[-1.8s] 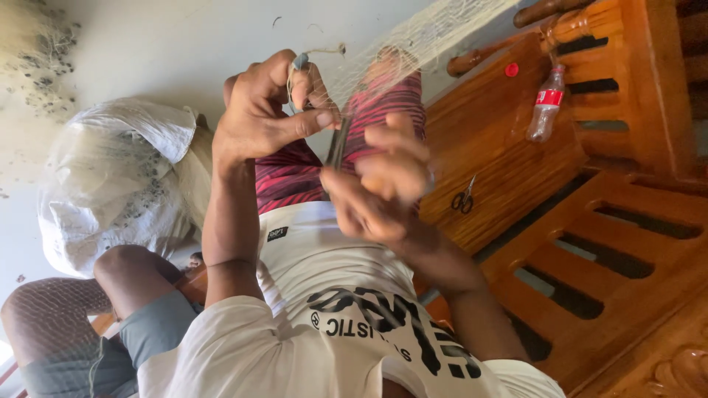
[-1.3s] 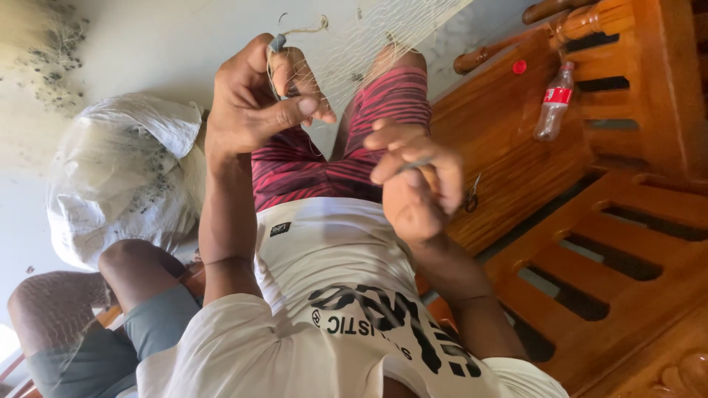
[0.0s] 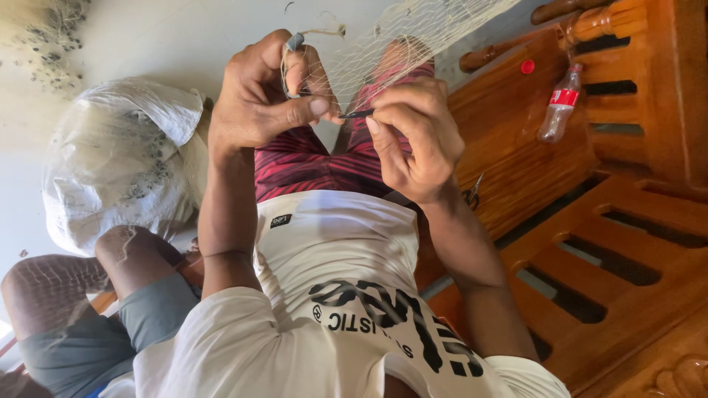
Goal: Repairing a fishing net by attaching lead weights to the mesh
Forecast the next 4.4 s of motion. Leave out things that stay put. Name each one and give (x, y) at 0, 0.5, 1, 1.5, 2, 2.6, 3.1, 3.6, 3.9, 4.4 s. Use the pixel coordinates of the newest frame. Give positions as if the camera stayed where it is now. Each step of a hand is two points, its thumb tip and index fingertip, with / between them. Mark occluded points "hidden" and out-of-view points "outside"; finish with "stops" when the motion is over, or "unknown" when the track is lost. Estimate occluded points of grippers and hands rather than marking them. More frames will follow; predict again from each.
pale fishing net with lead weights: (348, 66) (348, 67) (352, 67) (367, 71) (363, 62) (359, 60) (360, 62) (398, 85) (393, 55) (372, 44)
dark netting needle: (365, 113) (374, 108) (374, 108) (354, 121) (448, 227) (390, 198) (457, 234) (515, 249) (337, 121) (291, 119)
left hand: (325, 110)/(288, 89) (326, 115)/(289, 94) (329, 114)/(289, 96) (342, 118)/(306, 100) (339, 109)/(304, 94) (325, 105)/(290, 87) (334, 117)/(296, 87) (362, 134)/(329, 116) (322, 121)/(335, 87) (236, 102)/(317, 81)
right hand: (367, 117)/(376, 115) (379, 111)/(387, 111) (380, 108)/(385, 111) (362, 126)/(360, 117) (438, 233)/(460, 222) (366, 199)/(363, 189) (431, 241)/(429, 230) (488, 262)/(488, 261) (345, 164)/(343, 122) (292, 139)/(288, 105)

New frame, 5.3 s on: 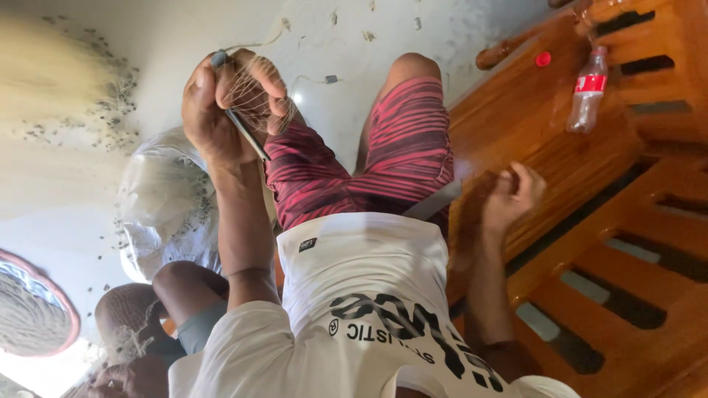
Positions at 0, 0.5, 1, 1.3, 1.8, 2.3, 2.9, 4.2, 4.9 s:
pale fishing net with lead weights: (293, 66) (309, 69) (323, 70) (313, 69) (318, 69) (320, 69) (315, 52) (327, 20) outside
dark netting needle: (248, 135) (251, 138) (256, 139) (249, 141) (252, 139) (255, 140) (254, 130) (363, 120) (479, 83)
black-handled scissors: (500, 192) (500, 195) (503, 155) (380, 139) (348, 116) (349, 118) (505, 135) (501, 200) (501, 200)
left hand: (205, 72)/(217, 106) (219, 86)/(230, 114) (240, 89)/(248, 119) (234, 74)/(243, 105) (238, 76)/(249, 105) (241, 77)/(253, 106) (231, 64)/(244, 95) (193, 33)/(208, 32) (199, 31)/(201, 7)
right hand: (506, 172)/(512, 164) (496, 195)/(495, 200) (503, 178)/(517, 138) (377, 146)/(370, 128) (348, 121)/(341, 104) (358, 118)/(344, 106) (490, 143)/(513, 125) (355, 132)/(356, 115) (458, 68)/(456, 65)

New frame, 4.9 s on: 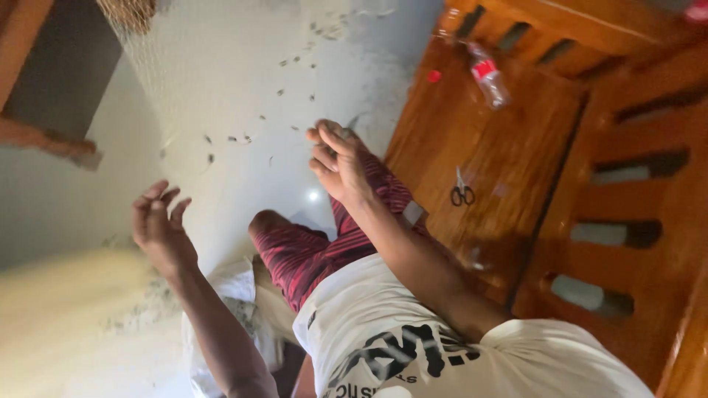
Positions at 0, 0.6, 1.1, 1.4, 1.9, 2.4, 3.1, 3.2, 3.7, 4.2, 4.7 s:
pale fishing net with lead weights: (265, 99) (466, 108) (467, 113) (418, 119) (386, 130) (394, 120) (248, 162) (235, 164) (247, 151) (291, 134) (238, 157)
dark netting needle: (347, 129) (509, 185) (491, 189) (450, 191) (413, 186) (411, 189) (228, 267) (216, 279) (233, 255) (297, 200) (277, 228)
left hand: (162, 204)/(156, 190) (287, 220)/(271, 213) (282, 218)/(266, 212) (280, 220)/(266, 214) (267, 219)/(259, 214) (267, 218)/(259, 213) (270, 221)/(262, 217) (271, 220)/(263, 217) (283, 205)/(277, 202) (267, 220)/(262, 221) (268, 219)/(268, 215)
right hand: (325, 130)/(323, 129) (480, 176)/(496, 176) (458, 178)/(475, 184) (412, 186)/(432, 191) (395, 189)/(393, 188) (393, 189)/(399, 194) (210, 284)/(197, 292) (202, 296)/(200, 308) (213, 265)/(184, 257) (271, 188)/(266, 213) (256, 235)/(249, 240)

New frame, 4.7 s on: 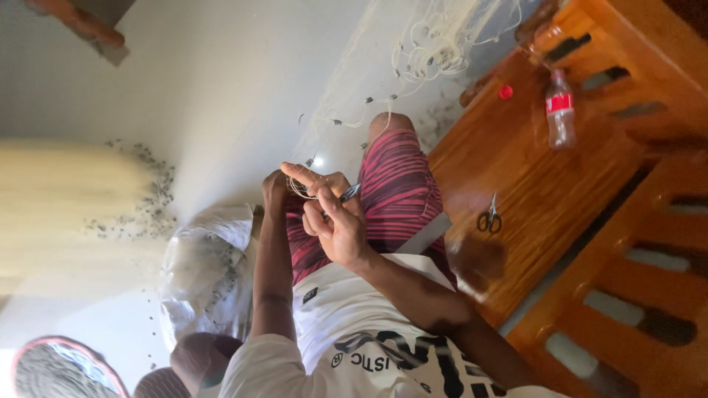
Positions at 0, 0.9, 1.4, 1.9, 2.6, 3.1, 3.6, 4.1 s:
pale fishing net with lead weights: (337, 111) (205, 128) (214, 122) (201, 103) (214, 95) (220, 108) (204, 99) (261, 85)
dark netting needle: (346, 195) (346, 196) (346, 193) (481, 187) (468, 213) (460, 214) stops
left hand: (288, 177)/(289, 173) (136, 162)/(150, 86) (140, 157)/(239, 124) (118, 145)/(222, 117) (134, 135)/(227, 111) (143, 128)/(244, 107) (131, 126)/(236, 97) (175, 113)/(268, 94)
right hand: (325, 194)/(316, 196) (319, 199)/(314, 194) (323, 201)/(305, 188) (471, 191)/(481, 180) (481, 212)/(483, 205) unknown

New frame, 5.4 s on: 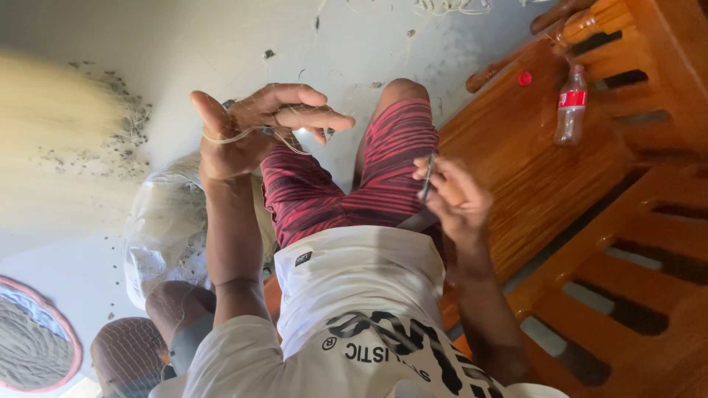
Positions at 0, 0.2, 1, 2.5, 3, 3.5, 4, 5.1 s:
pale fishing net with lead weights: (282, 77) (282, 82) (292, 90) (201, 48) (207, 47) (207, 48) (212, 53) (215, 55)
black-handled scissors: (427, 179) (392, 172) (374, 146) (512, 217) (499, 150) (392, 153) (365, 137) (353, 138)
left hand: (189, 100)/(316, 104) (191, 112)/(319, 117) (194, 116)/(324, 118) (114, 73)/(239, 91) (124, 79)/(251, 88) (120, 84)/(250, 93) (122, 83)/(251, 99) (131, 84)/(255, 96)
right hand: (427, 197)/(439, 159) (387, 187)/(400, 154) (376, 152)/(383, 133) (506, 215)/(512, 211) (488, 165)/(513, 148) (389, 162)/(404, 140) (364, 142)/(376, 127) (355, 138)/(362, 126)

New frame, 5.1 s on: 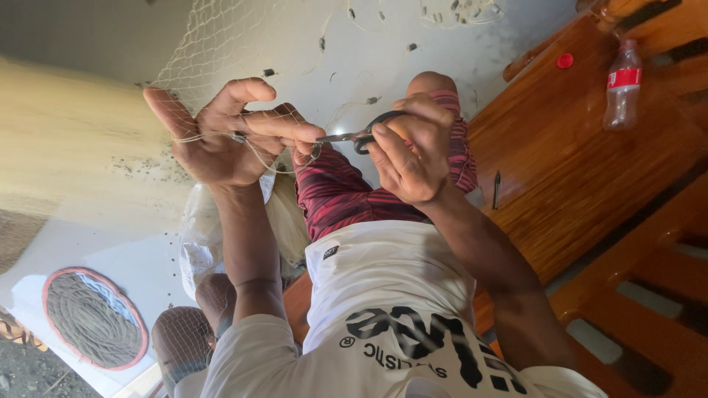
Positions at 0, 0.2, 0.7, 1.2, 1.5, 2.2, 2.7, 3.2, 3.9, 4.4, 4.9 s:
pale fishing net with lead weights: (227, 61) (232, 61) (234, 63) (232, 62) (227, 60) (190, 24) (215, 13) (318, 60) (365, 64) (296, 29) (206, 21)
black-handled scissors: (363, 136) (371, 139) (366, 140) (361, 140) (371, 141) (550, 209) (552, 218) stops
left hand: (152, 93)/(265, 99) (156, 86)/(270, 96) (162, 88)/(273, 98) (160, 92)/(274, 99) (157, 88)/(270, 96) (113, 57)/(176, 71) (135, 57)/(198, 71) (88, 84)/(161, 90) (317, 119)/(336, 118) (224, 128)/(266, 116) (102, 126)/(134, 93)
right hand: (368, 135)/(372, 123) (370, 143)/(383, 128) (364, 147)/(379, 128) (363, 145)/(374, 129) (376, 145)/(388, 129) (545, 212)/(545, 209) (438, 162)/(431, 139) (538, 24)/outside (364, 161)/(341, 138) (337, 147)/(304, 159) (464, 44)/(462, 25)

